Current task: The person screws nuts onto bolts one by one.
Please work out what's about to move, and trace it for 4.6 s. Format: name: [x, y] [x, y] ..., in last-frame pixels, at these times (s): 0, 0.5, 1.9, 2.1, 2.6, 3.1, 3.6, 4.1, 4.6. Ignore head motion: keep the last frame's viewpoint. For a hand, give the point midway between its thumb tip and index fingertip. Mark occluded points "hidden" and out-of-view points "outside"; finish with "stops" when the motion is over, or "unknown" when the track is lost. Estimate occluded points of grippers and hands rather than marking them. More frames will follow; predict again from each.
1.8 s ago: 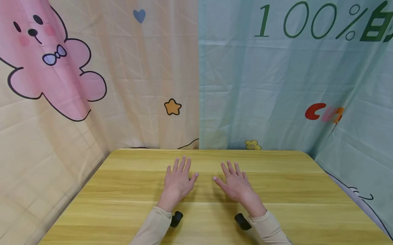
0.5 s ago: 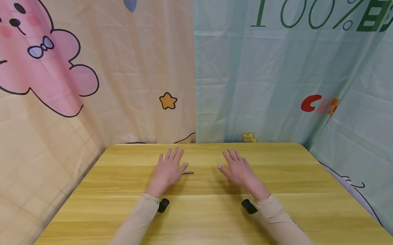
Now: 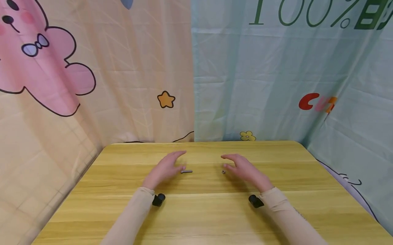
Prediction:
silver metal bolt: [186, 171] [186, 171] [186, 171] [186, 171] [186, 166] [189, 163] [191, 160] [190, 157] [191, 157]
small silver nut: [223, 172] [223, 172] [223, 172] [223, 172] [223, 172] [223, 172] [223, 172] [222, 170] [221, 164]
left hand: [184, 160] [184, 171] [182, 172] [181, 172] [181, 167] [184, 164] [185, 161] stops
right hand: [221, 162] [222, 170] [221, 173] [221, 174] [221, 174] [221, 174] [220, 173] [221, 172] [219, 166]

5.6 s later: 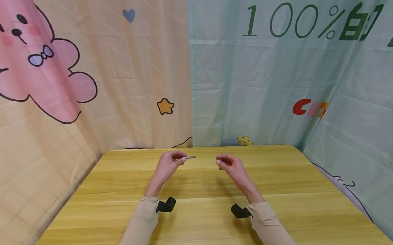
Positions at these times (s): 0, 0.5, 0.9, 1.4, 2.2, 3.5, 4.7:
silver metal bolt: [190, 157] [192, 157] [193, 157] [197, 157] [200, 160] stops
small silver nut: [217, 159] [216, 157] [213, 156] [211, 157] [207, 159] stops
left hand: [184, 159] [187, 159] [188, 158] [191, 159] [196, 161] stops
right hand: [215, 161] [214, 159] [211, 158] [209, 159] [205, 160] stops

